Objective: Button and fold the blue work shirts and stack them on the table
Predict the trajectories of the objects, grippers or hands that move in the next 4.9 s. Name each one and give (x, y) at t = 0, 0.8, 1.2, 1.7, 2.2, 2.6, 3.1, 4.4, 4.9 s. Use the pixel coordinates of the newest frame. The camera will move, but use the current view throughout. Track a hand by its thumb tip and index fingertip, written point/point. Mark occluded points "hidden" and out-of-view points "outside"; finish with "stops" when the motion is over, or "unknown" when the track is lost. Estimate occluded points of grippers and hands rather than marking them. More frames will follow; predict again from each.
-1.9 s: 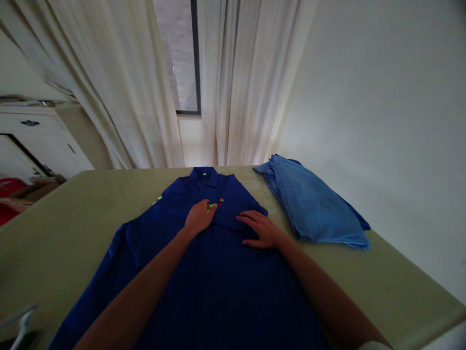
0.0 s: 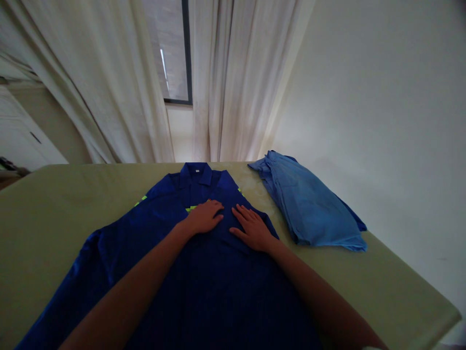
royal blue work shirt: (195, 261) (192, 250) (193, 250) (193, 243) (193, 248) (194, 248) (193, 248) (181, 325) (183, 336)
left hand: (222, 215)/(224, 209) (180, 190)/(187, 190) (178, 198)/(189, 189) (177, 178)/(180, 176) (164, 179)/(168, 179) (160, 181)/(167, 181) (162, 180)/(165, 181) outside/(93, 349) unknown
right hand: (229, 230)/(229, 210) (230, 230)/(230, 209) (225, 193)/(227, 190) (222, 178)/(225, 172) (226, 180)/(222, 178) (228, 179)/(225, 175) (225, 179)/(230, 177) (298, 345)/(296, 303) outside/(333, 349)

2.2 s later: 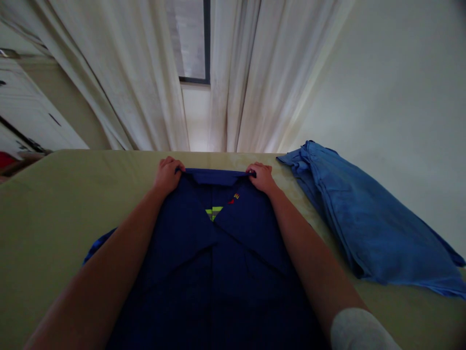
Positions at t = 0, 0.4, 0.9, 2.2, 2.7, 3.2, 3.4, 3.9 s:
royal blue work shirt: (213, 255) (214, 255) (213, 255) outside outside hidden (238, 304) (221, 260)
left hand: (180, 171)/(185, 171) (176, 174)/(184, 173) (178, 172)/(181, 174) outside unknown
right hand: (251, 176)/(247, 173) (254, 175)/(250, 169) (251, 174)/(255, 172) outside outside outside (417, 195)/(386, 189) (329, 263)/(330, 240)

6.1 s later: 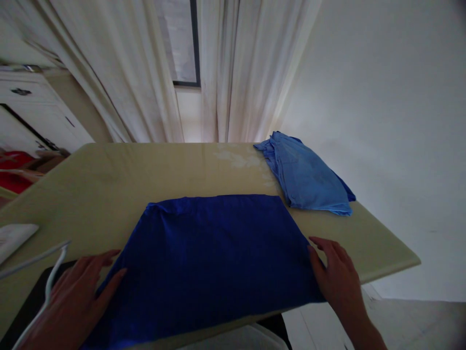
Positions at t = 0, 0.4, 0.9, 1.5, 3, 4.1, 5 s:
left hand: (128, 263)/(137, 244) (154, 202)/(155, 204) (157, 192)/(151, 201) (159, 184)/(153, 195) (147, 215)/(148, 217) (160, 198)/(159, 196) (156, 204)/(145, 207)
right hand: (308, 248)/(305, 240) (257, 242)/(254, 225) stops

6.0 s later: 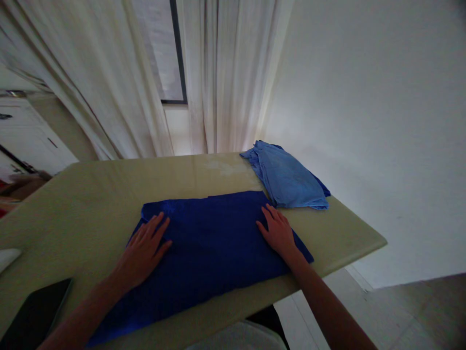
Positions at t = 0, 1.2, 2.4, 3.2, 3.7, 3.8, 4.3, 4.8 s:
royal blue work shirt: (208, 249) (297, 183) (303, 183) (306, 180) (297, 177) (283, 138) (136, 99) (95, 186)
left hand: (166, 241)/(167, 219) (187, 272)/(192, 249) unknown
right hand: (260, 219)/(262, 207) (320, 109)/(335, 99) (271, 179)/(277, 174) (284, 175)/(289, 177) (276, 135)/(279, 136) (272, 64)/(271, 78) outside (274, 174)/(281, 172)

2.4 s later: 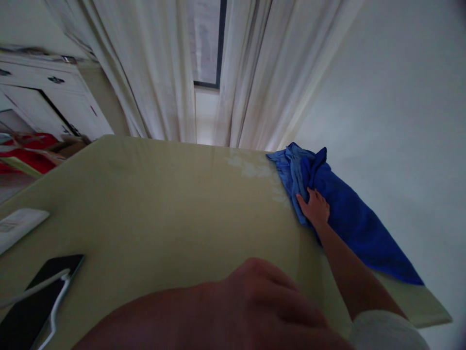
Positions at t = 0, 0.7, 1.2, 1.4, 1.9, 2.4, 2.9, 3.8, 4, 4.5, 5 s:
royal blue work shirt: (353, 219) (354, 213) (352, 213) (343, 154) (167, 78) (113, 182) (54, 194) stops
light blue work shirt: (297, 180) (297, 180) (297, 180) (297, 180) (297, 180) (328, 193) (327, 196) (177, 50) (131, 173) stops
royal blue work shirt: (380, 232) (380, 232) (380, 232) (380, 232) (380, 232) (380, 232) (380, 232) (380, 232) (380, 232) (328, 188) (329, 188)
right hand: (300, 194)/(308, 189) (316, 192)/(321, 196) (323, 145)/(326, 147) (354, 47)/(341, 69) outside (306, 191)/(315, 190) (320, 196)/(315, 201) outside (272, 103)/(276, 123) (301, 191)/(309, 193) (314, 187)/(312, 191)

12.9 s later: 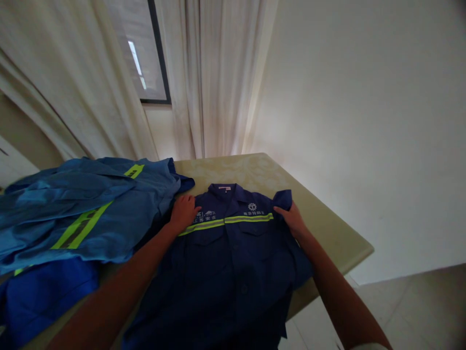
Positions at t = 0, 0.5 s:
navy work shirt with logos: (226, 262) (218, 235)
left hand: (198, 205)/(196, 202) (181, 171)/(180, 163)

